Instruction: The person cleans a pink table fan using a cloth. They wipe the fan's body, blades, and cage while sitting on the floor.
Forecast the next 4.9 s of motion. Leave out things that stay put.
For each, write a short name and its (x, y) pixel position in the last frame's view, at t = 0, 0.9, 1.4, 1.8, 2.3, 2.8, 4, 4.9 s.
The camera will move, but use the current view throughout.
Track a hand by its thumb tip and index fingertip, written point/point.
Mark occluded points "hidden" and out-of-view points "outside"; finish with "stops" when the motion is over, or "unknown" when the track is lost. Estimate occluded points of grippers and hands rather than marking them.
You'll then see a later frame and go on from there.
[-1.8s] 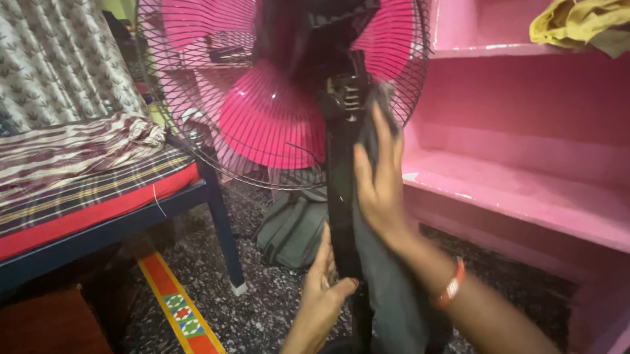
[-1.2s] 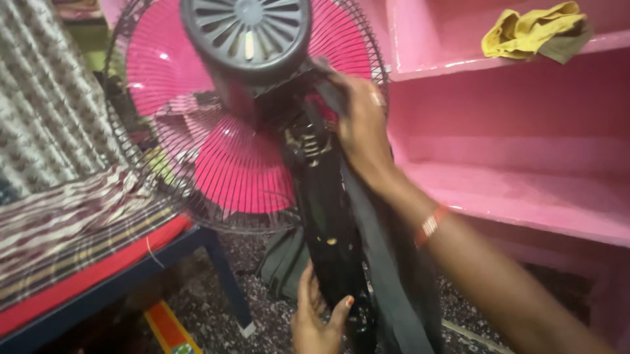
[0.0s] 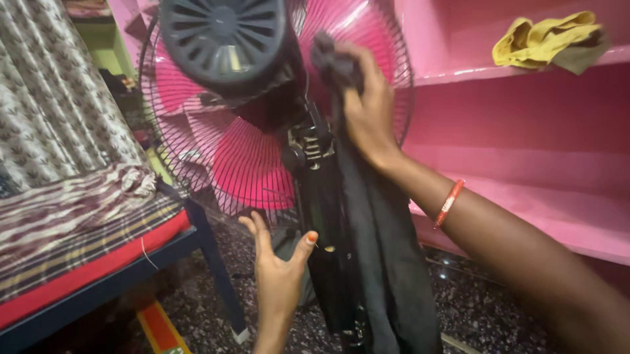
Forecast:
dark grey cloth: (384, 221) (281, 124) outside outside outside outside (284, 23) outside
black fan with pink blades: (276, 108) (220, 55) outside outside outside outside outside outside
left hand: (314, 231)/(250, 208) (168, 108)/(149, 142) outside outside/(157, 20) outside/(171, 35) outside/(178, 40) outside/(177, 39) outside/(185, 35)
right hand: (344, 77)/(337, 43) (279, 147)/(279, 121) outside outside outside outside (299, 42)/(267, 31) (344, 14)/outside

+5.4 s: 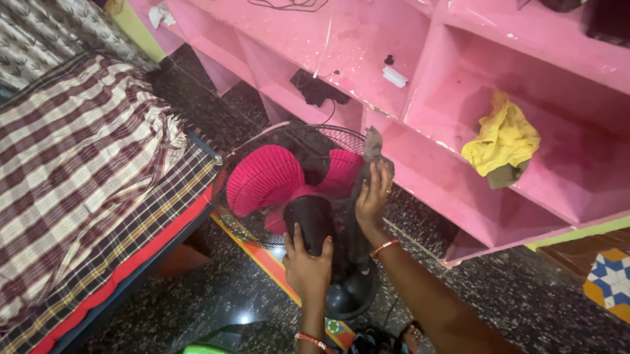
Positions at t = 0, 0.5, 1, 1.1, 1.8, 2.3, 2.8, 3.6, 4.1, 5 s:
dark grey cloth: (364, 182) (368, 248) (271, 318) (244, 320) (240, 193) (254, 164) (269, 183) (251, 154) (232, 177) (228, 183)
left hand: (330, 239)/(295, 224) (376, 280)/(369, 261) (214, 305)/(196, 305) (185, 287)/(164, 288) (285, 174)/(275, 153) (270, 178)/(279, 158) (281, 193)/(291, 178) (256, 163)/(252, 137) (236, 177)/(216, 161) (231, 184)/(220, 174)
right hand: (367, 183)/(373, 166) (371, 255)/(373, 241) (311, 225)/(300, 220) (308, 212)/(300, 207) (292, 226)/(288, 217) (292, 226)/(290, 228) (284, 222)/(300, 195) (284, 221)/(295, 194) stops

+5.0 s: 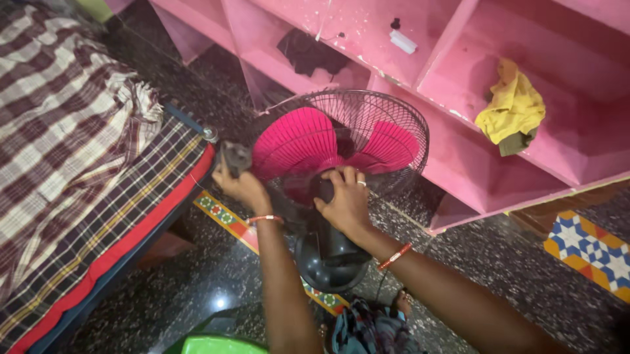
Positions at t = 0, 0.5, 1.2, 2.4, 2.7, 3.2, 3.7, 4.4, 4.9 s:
dark grey cloth: (239, 162) (297, 191) (286, 200) (281, 223) (287, 224) (283, 180) (289, 167) (270, 150) (292, 157)
left hand: (242, 163)/(228, 152) (300, 203)/(293, 186) (294, 195)/(283, 192) (304, 203)/(308, 199) (294, 205)/(302, 199) (296, 185)/(293, 182) (298, 180)/(288, 171) (274, 168)/(269, 159) (288, 161)/(286, 153)
right hand: (318, 203)/(327, 178) (318, 202)/(327, 181) (315, 197)/(323, 177) (308, 204)/(313, 184) (309, 204)/(315, 184) (309, 204)/(316, 184) stops

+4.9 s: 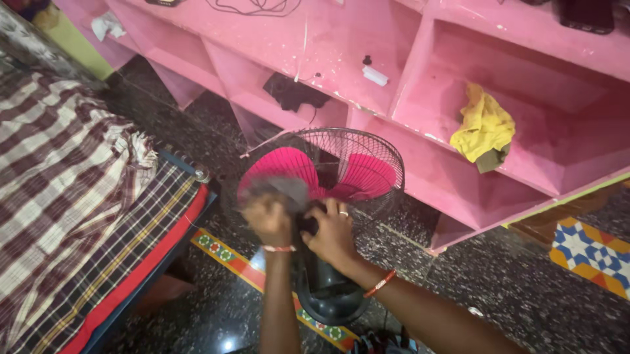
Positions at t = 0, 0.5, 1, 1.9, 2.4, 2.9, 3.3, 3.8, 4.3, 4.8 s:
dark grey cloth: (281, 193) (270, 200) (242, 201) (283, 256) (356, 279) (411, 284) (380, 250) (344, 233) (373, 275) (356, 221)
left hand: (278, 197)/(275, 190) (283, 215)/(272, 196) (262, 207)/(246, 210) (312, 242)/(318, 239) (366, 275)/(371, 269) (339, 257)/(331, 243) (305, 244)/(292, 235) (309, 242)/(303, 239) (316, 243)/(301, 239) (316, 240)/(302, 236)
right hand: (303, 233)/(308, 213) (300, 235)/(305, 217) (299, 235)/(305, 216) (303, 227)/(307, 212) (362, 285)/(360, 261) (377, 220)/(375, 210) (334, 258)/(322, 243) (334, 239)/(315, 234) (333, 215)/(319, 205) (348, 190)/(336, 180)

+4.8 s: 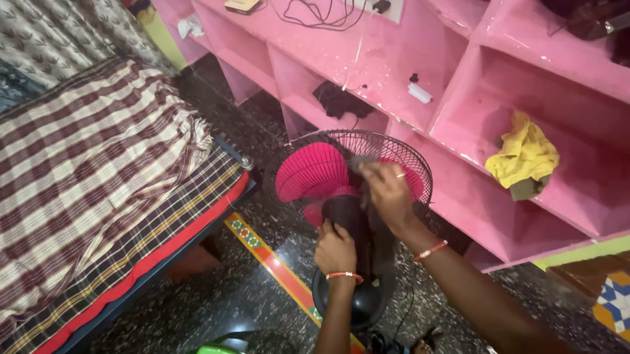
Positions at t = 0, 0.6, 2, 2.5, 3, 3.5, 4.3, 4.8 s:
dark grey cloth: (374, 206) (389, 199) (402, 216) (378, 216) (355, 183) (350, 205) (345, 201) (342, 197)
right hand: (371, 178)/(361, 166) (397, 164)/(390, 142) (423, 174)/(433, 166) (373, 212)/(371, 202) (347, 190)/(338, 182) (343, 198)/(329, 186) (348, 200)/(335, 194) (349, 205)/(337, 194)

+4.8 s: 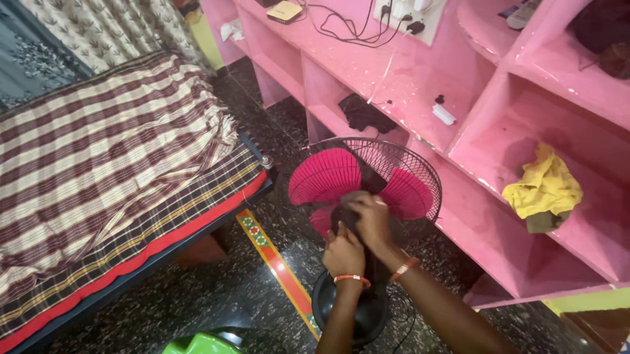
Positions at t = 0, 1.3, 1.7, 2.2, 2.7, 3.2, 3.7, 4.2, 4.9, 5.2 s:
dark grey cloth: (354, 206) (348, 212) (379, 261) (296, 266) (316, 215) (318, 203) (304, 207) (320, 201) (321, 207) (303, 208)
left hand: (348, 229)/(340, 220) (362, 229)/(344, 213) (371, 276)/(364, 249) (285, 237)/(276, 230) (327, 218)/(332, 204) (328, 209)/(334, 196) (295, 189)/(289, 178) (319, 207)/(318, 193) (326, 208)/(324, 199) (287, 155)/(282, 151)
right hand: (360, 215)/(350, 203) (356, 220)/(354, 209) (379, 239)/(376, 249) (340, 209)/(374, 196) (349, 209)/(372, 198) stops

